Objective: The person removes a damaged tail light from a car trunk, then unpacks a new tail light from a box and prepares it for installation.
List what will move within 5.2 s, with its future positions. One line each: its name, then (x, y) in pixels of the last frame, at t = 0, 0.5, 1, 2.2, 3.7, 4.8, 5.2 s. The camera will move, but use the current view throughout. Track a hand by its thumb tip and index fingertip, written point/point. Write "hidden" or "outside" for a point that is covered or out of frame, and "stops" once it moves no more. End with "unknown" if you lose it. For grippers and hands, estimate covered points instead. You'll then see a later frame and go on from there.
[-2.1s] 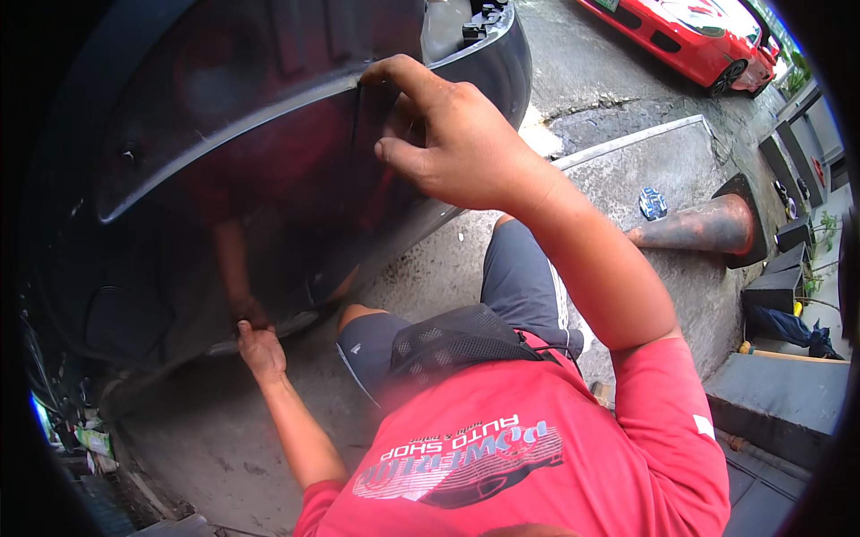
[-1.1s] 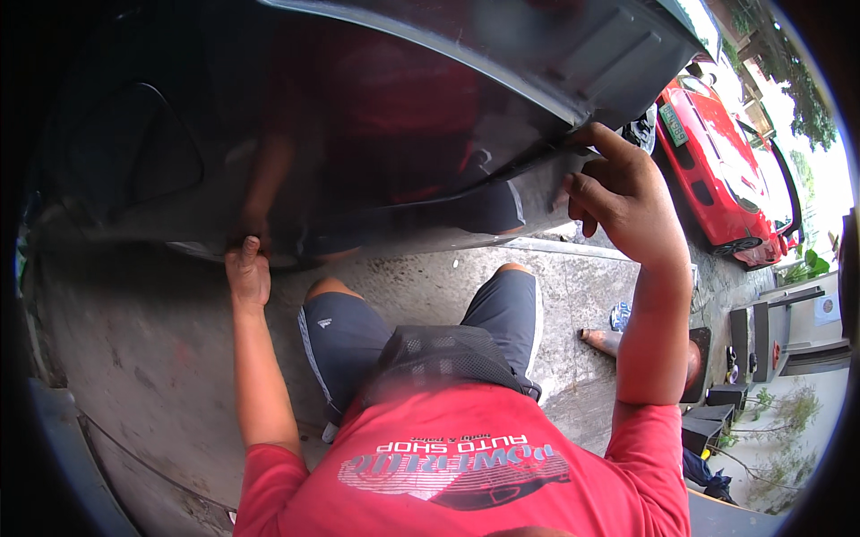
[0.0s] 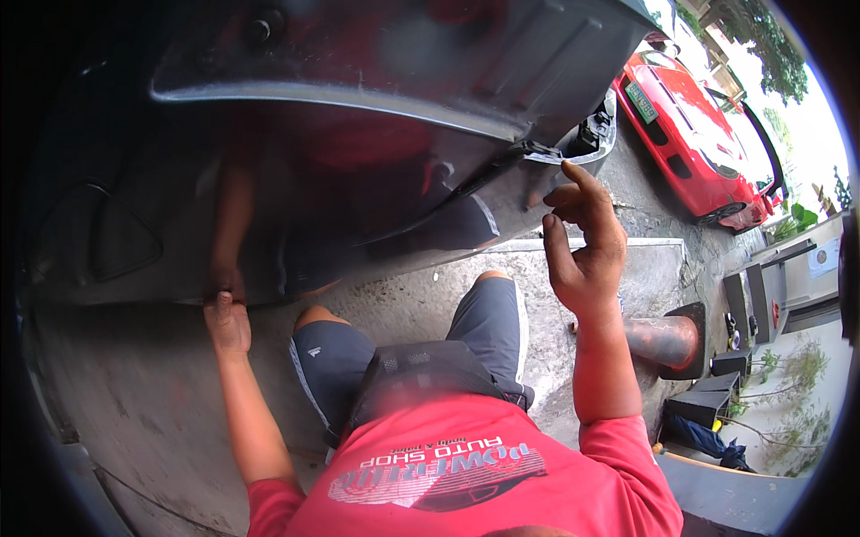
dark gray car rear bumper: (430, 235) (434, 230) (434, 232) (382, 260) (426, 271) (422, 263) (426, 258)
left hand: (222, 295)/(225, 272) (213, 288)/(212, 283) (200, 289)/(213, 279) (274, 309)/(251, 292) (339, 346)/(314, 317) (286, 270)/(279, 290) (295, 260)/(281, 290)
right hand: (553, 219)/(565, 164) (533, 200)/(561, 151) (540, 193)/(563, 154) (543, 186)/(571, 149) (540, 196)/(569, 148) (542, 207)/(566, 161) (539, 210)/(567, 165)

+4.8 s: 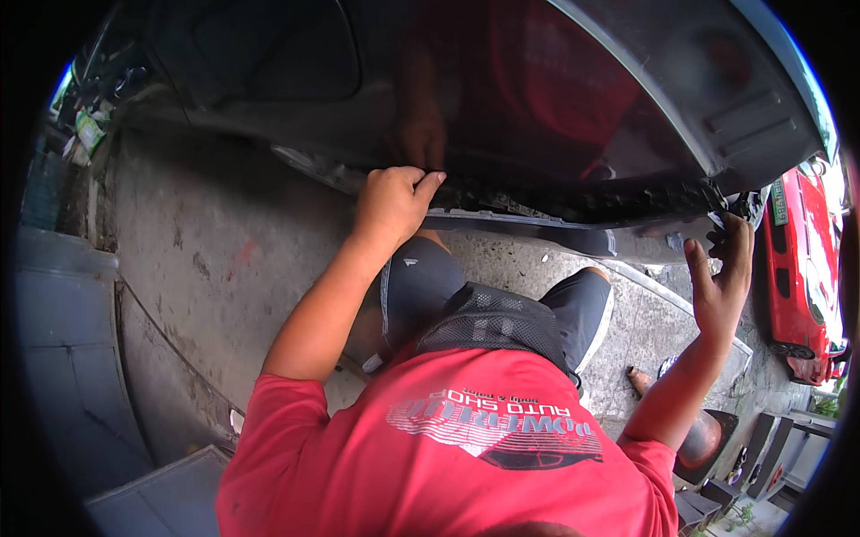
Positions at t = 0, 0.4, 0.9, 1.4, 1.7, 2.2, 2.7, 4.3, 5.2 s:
dark gray car rear bumper: (564, 235) (571, 232) (594, 238) (607, 238) (619, 247) (645, 251) (643, 248) (630, 222) (630, 222)
long-handled sledgehammer: hidden hidden hidden hidden hidden hidden hidden (557, 497) (511, 460)
left hand: (445, 177)/(425, 192) (459, 173)/(428, 193) (465, 208)/(437, 216) (476, 231)/(448, 221) (482, 257)/(453, 244) (484, 285)/(458, 260) (482, 291)/(458, 267) (359, 264)/(393, 254) unknown
right hand: (690, 240)/(721, 213) (687, 241)/(721, 217) (685, 238)/(713, 219) (687, 235)/(714, 223) (694, 247)/(715, 225) (749, 227)/(766, 206) (729, 210)/(746, 181) outside (493, 478)/(504, 467)

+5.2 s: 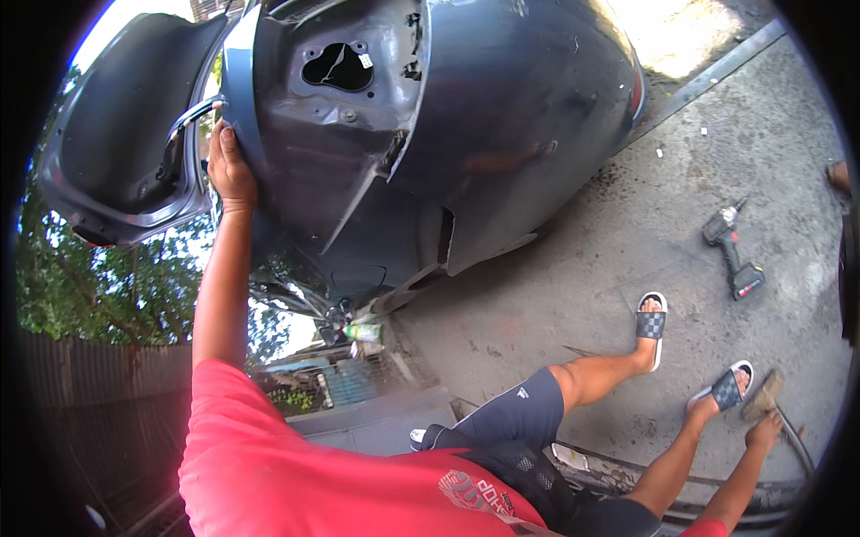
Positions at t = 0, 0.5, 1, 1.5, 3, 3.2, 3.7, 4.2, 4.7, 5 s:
long-handled sledgehammer: (769, 400) (766, 398) (759, 424) hidden (326, 66) (321, 89) (339, 79) (337, 58) (354, 93) (363, 77)
left hand: (226, 129)/(227, 115) (214, 135)/(219, 126) (259, 115)/(248, 107) (278, 126)/(262, 116) (243, 123)/(243, 128) (299, 61)/(313, 73) (349, 124)/(353, 131) (347, 116)/(357, 121) (344, 115)/(348, 132) (343, 104)/(351, 122)
right hand: (760, 432)/(775, 411) (764, 408)/(774, 398) (747, 446)/(757, 435) unknown

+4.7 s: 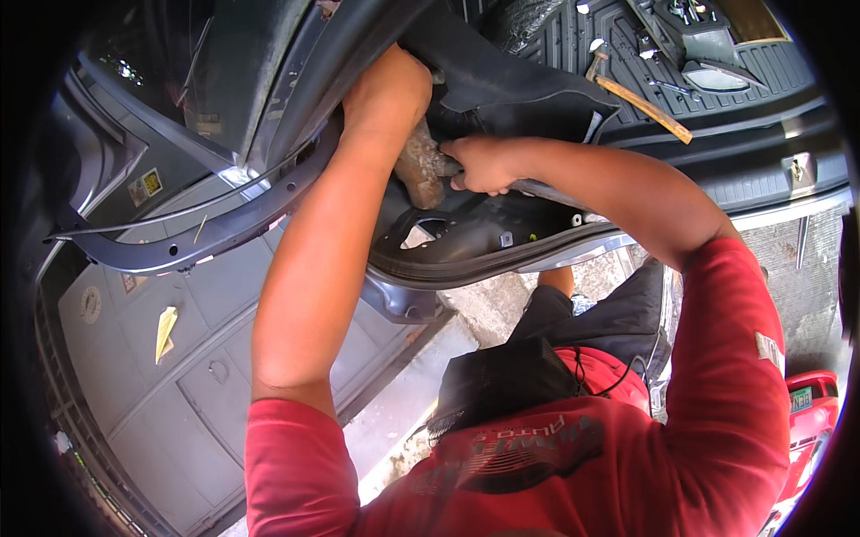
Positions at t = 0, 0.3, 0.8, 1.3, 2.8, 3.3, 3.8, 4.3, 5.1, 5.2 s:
long-handled sledgehammer: (427, 165) (457, 146) (431, 147) (419, 156) (425, 151) (415, 155) (428, 161) (528, 152) (711, 327) (705, 318)
dark gray trunk side liner: (504, 78) (509, 76) (511, 75) (518, 72) (501, 76) (513, 71) (513, 72) (509, 65) (488, 75) (479, 76)
left hand: (407, 47)/(391, 30) (423, 52)/(406, 39) (424, 42)/(405, 24) (420, 38)/(401, 24) (405, 24)/outside (408, 35)/(392, 18) (419, 34)/(401, 18) (413, 41)/(398, 8) (386, 65)/(371, 48) (378, 69)/(366, 51)
right hand: (458, 185)/(447, 156) (493, 175)/(481, 139) (442, 168)/(440, 150) (438, 174)/(434, 149) (432, 169)/(432, 150) (445, 184)/(439, 162) (454, 182)/(455, 163) (555, 197)/(551, 167) (696, 373)/(710, 352) (688, 356)/(700, 345)

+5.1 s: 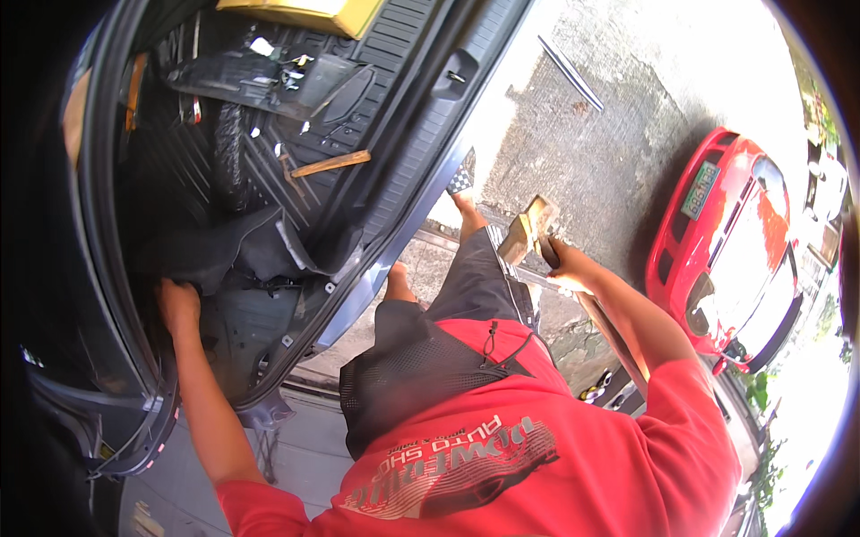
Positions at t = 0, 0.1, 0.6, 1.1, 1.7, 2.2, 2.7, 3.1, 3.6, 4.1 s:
long-handled sledgehammer: (535, 235) (539, 228) (540, 207) (532, 201) (510, 195) (480, 206) (442, 221) stops
small wooden-handled hammer: (322, 165) (322, 165) (322, 165) (322, 165) (322, 165) (317, 171) (275, 313) (242, 319) (236, 309) (239, 319)
dark gray trunk side liner: (222, 252) (218, 258) (191, 263) (195, 261) (217, 255) (230, 243) (225, 252) (229, 251) stops
left hand: (179, 284)/(166, 277) (177, 289)/(165, 281) (169, 304)/(158, 295) (192, 319)/(177, 308) (204, 305)/(194, 299) (200, 284)/(190, 283) (191, 276)/(180, 274) (189, 275)/(177, 274) stops
right hand: (549, 277)/(548, 252) (546, 268)/(551, 250) (567, 256)/(566, 240) (577, 269)/(582, 254) (525, 211)/(524, 202) (348, 170)/(348, 162) (313, 303)/(302, 292) (255, 321)/(260, 312) stops

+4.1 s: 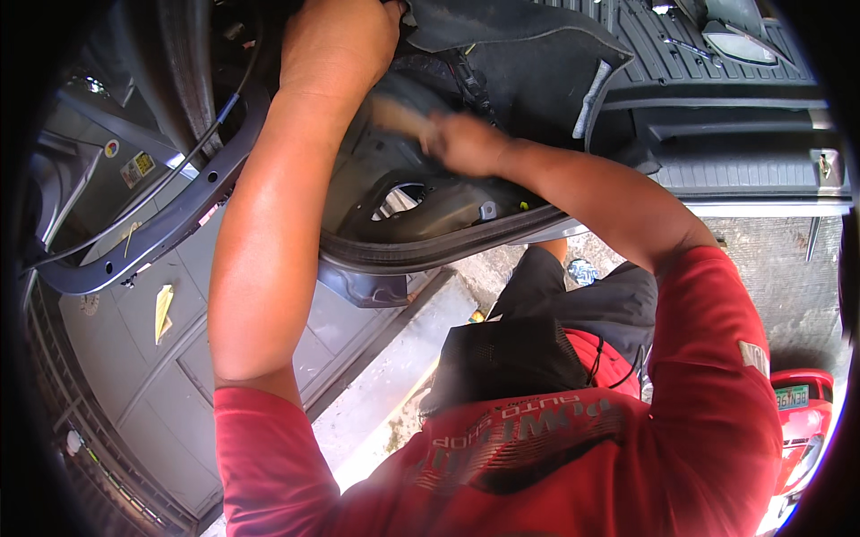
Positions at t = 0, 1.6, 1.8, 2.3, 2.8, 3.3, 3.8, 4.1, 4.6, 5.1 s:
small wooden-handled hammer: (400, 118) (421, 137) (403, 120) (392, 106) (390, 132) (442, 89) (655, 166) (702, 66) hidden hidden
dark gray trunk side liner: (504, 38) (497, 40) (499, 42) (493, 38) (492, 36) (500, 35) (497, 147) hidden hidden hidden
left hand: (388, 8)/(367, 1) (390, 11)/(368, 7) (388, 11)/(368, 8) (384, 16)/(366, 10) (377, 14)/(360, 9) (393, 12)/(370, 4) (430, 78)/(418, 57) (493, 416)/(468, 408) (484, 277)/(479, 258) (452, 320)/(462, 313)
right hand: (426, 137)/(436, 132) (448, 150)/(456, 143) (429, 141)/(437, 133) (403, 126)/(410, 118) (419, 144)/(421, 133) (473, 122)/(473, 109) (732, 230)/(712, 171) (742, 115)/(731, 81) (741, 218)/(755, 165) (583, 246)/(605, 216)

